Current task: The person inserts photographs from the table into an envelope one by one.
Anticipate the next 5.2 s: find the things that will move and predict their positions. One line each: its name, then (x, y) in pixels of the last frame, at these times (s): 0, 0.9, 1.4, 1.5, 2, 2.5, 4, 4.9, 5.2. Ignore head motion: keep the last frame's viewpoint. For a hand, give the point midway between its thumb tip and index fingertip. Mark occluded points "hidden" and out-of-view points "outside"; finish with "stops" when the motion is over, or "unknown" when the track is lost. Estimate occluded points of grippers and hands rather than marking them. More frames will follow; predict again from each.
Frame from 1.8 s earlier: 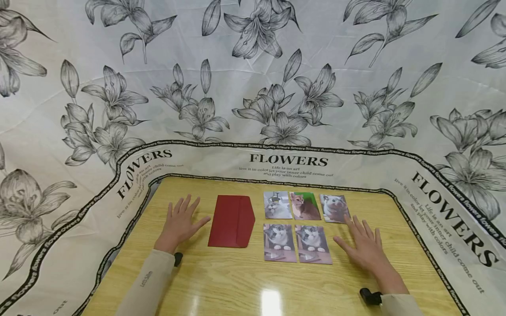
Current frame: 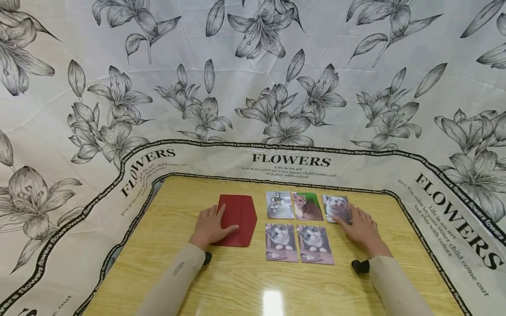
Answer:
red envelope: (235, 220) (235, 220) (233, 220) (233, 219) (233, 218) (233, 216) (245, 213) stops
hamster photo: (338, 209) (338, 209) (337, 209) (337, 209) (339, 209) (339, 210) (297, 199) (267, 204) (262, 204)
right hand: (350, 210) (353, 215) (354, 216) (354, 217) (355, 215) (361, 210) (316, 202) (286, 204) (281, 204)

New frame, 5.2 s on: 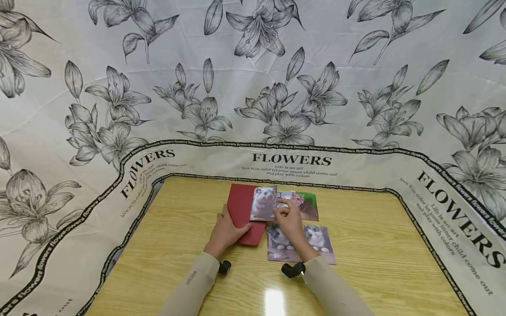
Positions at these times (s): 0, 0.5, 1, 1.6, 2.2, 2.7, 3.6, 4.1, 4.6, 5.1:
hamster photo: (263, 204) (259, 203) (257, 203) (254, 204) stops
right hand: (282, 204) (273, 203) (269, 204) (263, 206) (262, 206) (281, 207) (319, 209) (318, 213) (318, 211) (325, 209)

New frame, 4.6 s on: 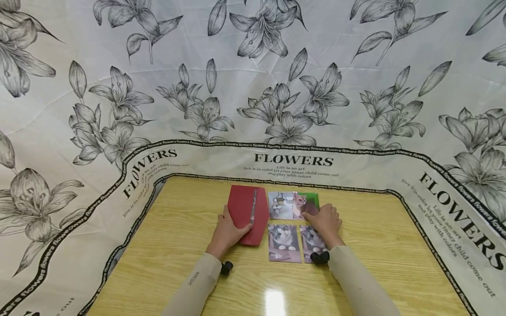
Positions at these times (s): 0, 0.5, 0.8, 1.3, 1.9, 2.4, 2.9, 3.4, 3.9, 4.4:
orange cat photo with green background: (306, 206) (308, 207) (307, 208) (298, 200) (272, 203) (266, 206) (263, 207) (260, 207) stops
right hand: (320, 212) (327, 210) (328, 209) (317, 203) (292, 205) (286, 208) (281, 209) (275, 208) (272, 209) (269, 209)

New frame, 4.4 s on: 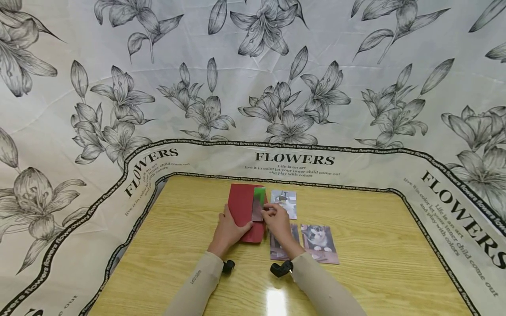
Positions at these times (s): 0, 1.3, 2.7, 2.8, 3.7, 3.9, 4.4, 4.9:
right hand: (270, 208) (262, 208) (297, 206) (298, 206) (297, 210) (297, 210) (297, 210) (301, 206)

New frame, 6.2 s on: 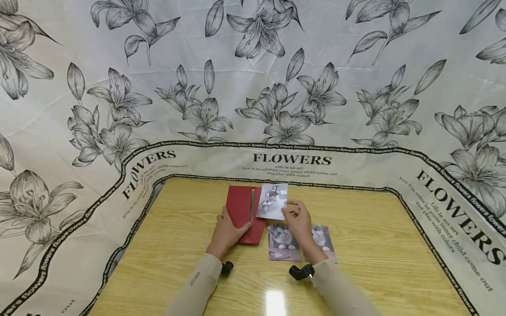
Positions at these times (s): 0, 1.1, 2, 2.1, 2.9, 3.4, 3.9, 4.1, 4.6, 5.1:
pale photo of a cat with headgear: (272, 201) (263, 206) (261, 205) (260, 206) (255, 205) stops
right hand: (291, 204) (280, 208) (276, 208) (275, 208) (266, 207) (263, 207) (260, 208) (260, 208) (261, 209) (275, 214)

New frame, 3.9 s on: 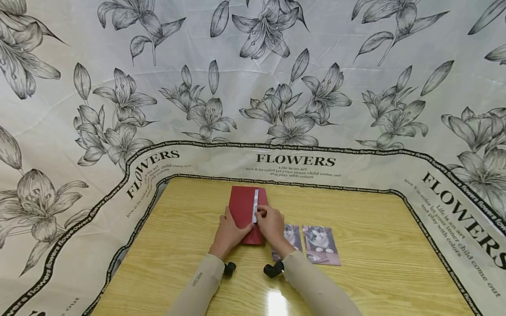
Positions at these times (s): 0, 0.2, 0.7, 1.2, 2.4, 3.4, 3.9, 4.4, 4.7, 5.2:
gray and white cat photo: (321, 245) (321, 245) (321, 245) (321, 245) (321, 245) (321, 245) (320, 242) (322, 244) (323, 234) (308, 220)
right hand: (263, 208) (263, 209) (264, 210) (278, 215) (327, 235) (335, 247) (336, 245) (344, 240) (343, 230) (328, 219)

